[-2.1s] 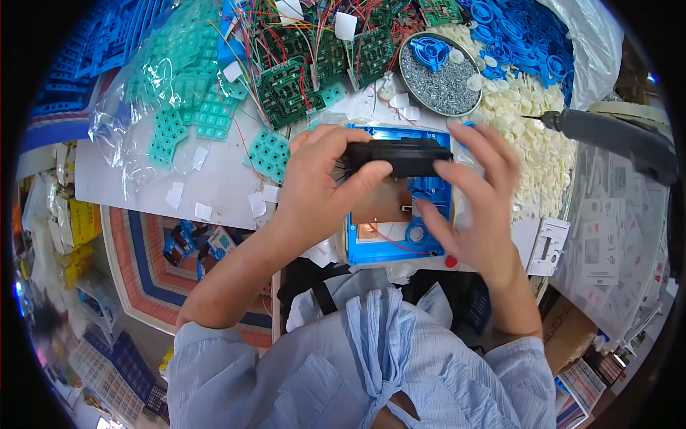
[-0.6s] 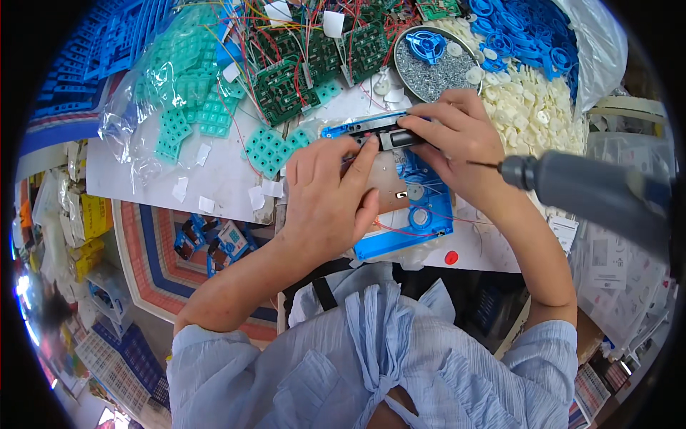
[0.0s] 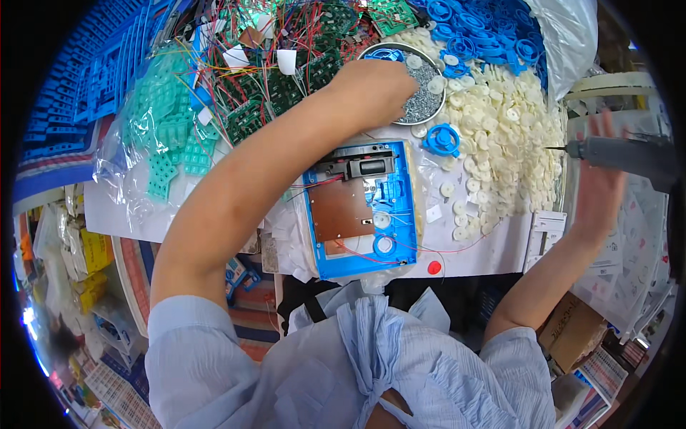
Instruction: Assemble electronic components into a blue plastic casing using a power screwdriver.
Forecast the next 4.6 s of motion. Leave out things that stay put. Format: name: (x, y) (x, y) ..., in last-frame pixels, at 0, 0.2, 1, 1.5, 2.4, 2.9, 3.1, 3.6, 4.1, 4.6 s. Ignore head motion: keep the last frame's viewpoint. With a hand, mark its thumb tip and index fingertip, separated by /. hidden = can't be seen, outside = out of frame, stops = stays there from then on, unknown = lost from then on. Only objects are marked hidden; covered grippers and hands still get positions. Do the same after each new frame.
blue casing with fitted circuit board: (361, 210) (361, 210) (361, 210) (361, 210) (361, 210) (205, 327) (200, 316) (195, 293) stops
black plastic module: (356, 164) (356, 164) (356, 164) (364, 164) (377, 163) (193, 301) hidden hidden hidden hidden
gray power screwdriver: (627, 156) (624, 165) (557, 209) (560, 205) (512, 115) (615, 235) stops
blue plastic ring knob: hidden hidden hidden hidden hidden hidden hidden (427, 6) (390, 216) (379, 213)
left hand: (398, 108)/(395, 101) (409, 103)/(402, 96) (382, 197)/(390, 183) (390, 186)/(399, 172) (370, 184)/(367, 143) (191, 315)/(192, 285) (191, 306)/(184, 290) (271, 301)/(275, 278) (366, 235)/(370, 212) (358, 239)/(364, 224)
right hand: (599, 157)/(602, 122) (620, 172)/(620, 106) (532, 253)/(564, 123) (524, 214)/(556, 120) (389, 121)/(407, 95) (563, 147)/(580, 107) (459, 50)/(455, 37) (446, 15)/outside (397, 228)/(387, 215) (395, 237)/(381, 219)

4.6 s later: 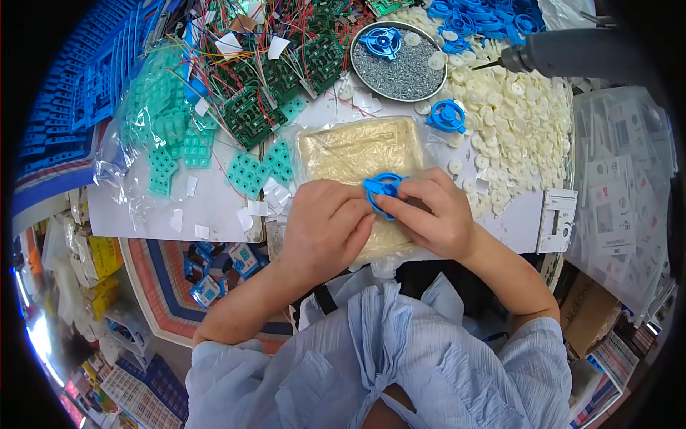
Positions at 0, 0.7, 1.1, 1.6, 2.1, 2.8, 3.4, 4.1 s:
blue casing frame with keypad holes: hidden hidden hidden hidden hidden (88, 88) (270, 88) (360, 182)
white printed faceplate: hidden hidden hidden hidden hidden (538, 234) (400, 130) (361, 238)
left hand: (365, 223)/(370, 206) (365, 221)/(372, 209) (361, 224)/(384, 208) (355, 228)/(377, 209) (303, 207)/(322, 188) (92, 76)/(86, 84) (192, 131)/(229, 92) (272, 146)/(326, 123)
right hand: (403, 218)/(387, 200) (403, 213)/(387, 202) (495, 210)/(493, 199) (600, 210)/(610, 195) (567, 221)/(577, 207) (566, 259)/(567, 252) (442, 116)/(411, 62) (350, 197)/(302, 186)

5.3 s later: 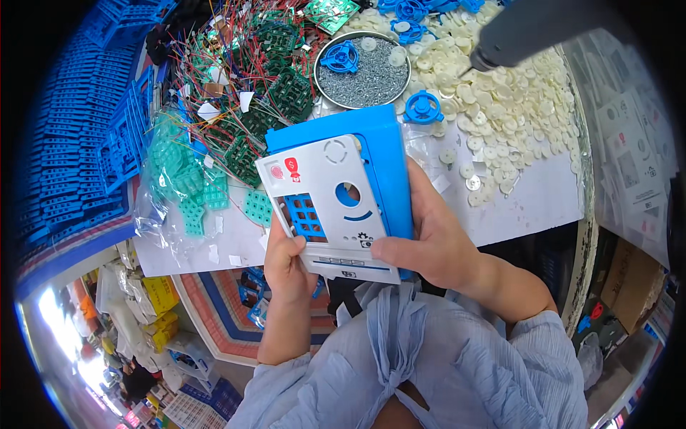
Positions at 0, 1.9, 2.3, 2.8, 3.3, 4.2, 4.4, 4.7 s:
blue casing frame with keypad holes: (359, 182) (327, 203) (333, 179) (316, 130) (353, 204) (357, 198) stops
white printed faceplate: (327, 209) (312, 230) (326, 196) (310, 171) (341, 165) stops
left hand: (294, 239)/(295, 186) (283, 265)/(274, 217) (291, 238)/(291, 195) (256, 211)/(268, 169) (302, 214)/(284, 171) (350, 246)/(356, 209) (348, 244)/(355, 211) (352, 245)/(354, 216)
right hand: (372, 248)/(363, 154) (368, 255)/(343, 181) (384, 205)/(370, 148) (393, 204)/(379, 158) (420, 179)/(413, 126) (408, 192)/(398, 171) (466, 151)/(468, 137) (465, 152)/(467, 143)

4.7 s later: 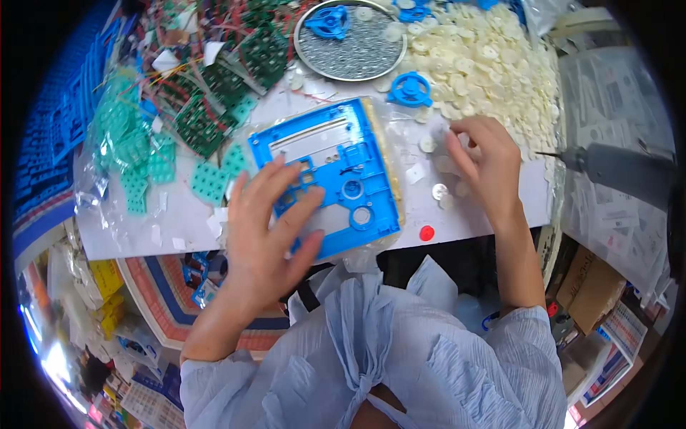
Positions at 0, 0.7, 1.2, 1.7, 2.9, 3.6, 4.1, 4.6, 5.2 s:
gray power screwdriver: (627, 173) (627, 173) (627, 173) (627, 173) (576, 56) (536, 220) (506, 210) (487, 204) (575, 100)
small white plastic disc: (463, 139) (367, 270) (354, 192) stops
left hand: (315, 234)/(322, 201) (376, 283)/(363, 273) (338, 220)/(342, 192) (330, 225)/(348, 201) (356, 50)/(358, 50) (364, 213)/(365, 205) (355, 220)/(347, 204) (355, 220)/(350, 201) (178, 172)/(154, 168)
right hand: (447, 144)/(452, 136) (382, 267)/(375, 252) (365, 189)/(379, 189) (366, 187)/(381, 183) (563, 30)/outside (481, 321)/(499, 184) (396, 245)/(409, 174) (382, 223)/(394, 177) (572, 96)/(579, 57)

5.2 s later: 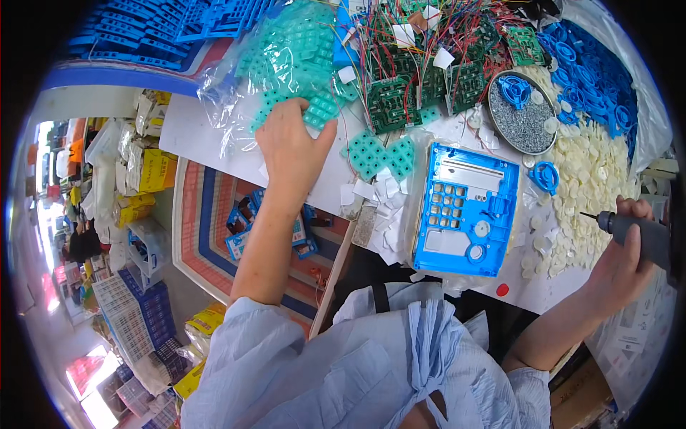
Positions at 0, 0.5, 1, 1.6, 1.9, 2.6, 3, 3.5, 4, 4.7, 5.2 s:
gray power screwdriver: (641, 235) (651, 249) stops
green rubber keypad: (318, 112) (313, 118) (340, 141) (446, 163) (468, 180) (453, 210) stops
green rubber keypad: hidden (312, 122) (337, 145) (389, 174) (348, 125) stops
brown and green circuit board with wires: (390, 104) (390, 104) (390, 104) (390, 104) (390, 104) (390, 104) (390, 104) (407, 103) (415, 73) (452, 158) (438, 147)
left hand: (326, 125)/(304, 106) (295, 134)/(289, 123) (319, 156)/(317, 137) (383, 182)/(391, 144) (386, 177)/(378, 137) (410, 229)/(418, 218) (416, 235)/(427, 226) (435, 111)/(417, 109) (445, 89)/(433, 93) (447, 156)/(451, 137) (420, 142)/(432, 121)
right hand: (641, 232)/(655, 207) (612, 286)/(632, 259) (354, 121)/(339, 114) (465, 174)/(464, 140) (477, 199)/(471, 158) (453, 214)/(454, 193) (450, 231)/(455, 183) (438, 252)/(446, 194) (481, 151)/(482, 123) (494, 162)/(481, 146) (507, 166)/(486, 170)

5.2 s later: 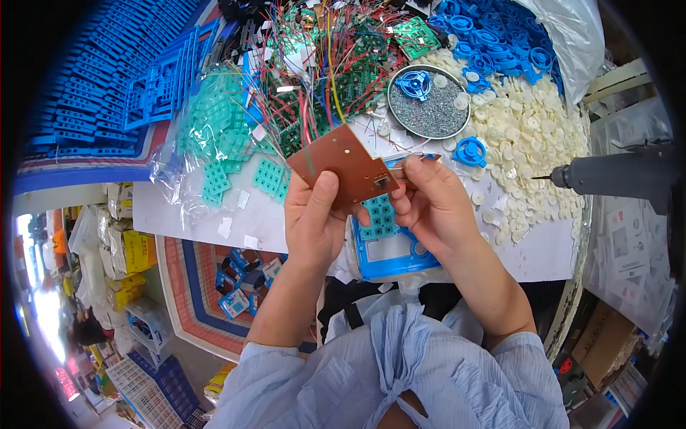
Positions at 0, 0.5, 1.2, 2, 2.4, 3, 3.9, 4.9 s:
brown and green circuit board with wires: (341, 169) (323, 168) (418, 281) (390, 266) (394, 229) (383, 214) (385, 208) (376, 210)
left hand: (319, 173)/(329, 149) (304, 178)/(314, 152) (402, 292)/(407, 272) (371, 273)/(383, 258) (369, 294)/(377, 252) (357, 290)/(359, 247) (368, 274)/(377, 232) (427, 121)/(425, 112)
right hand: (414, 160)/(396, 171) (446, 172)/(443, 199) (474, 349)/(435, 259) (524, 320)/(537, 252) (405, 237)/(407, 226) (391, 216)/(392, 190) (397, 280)/(385, 219) (381, 282)/(381, 224)

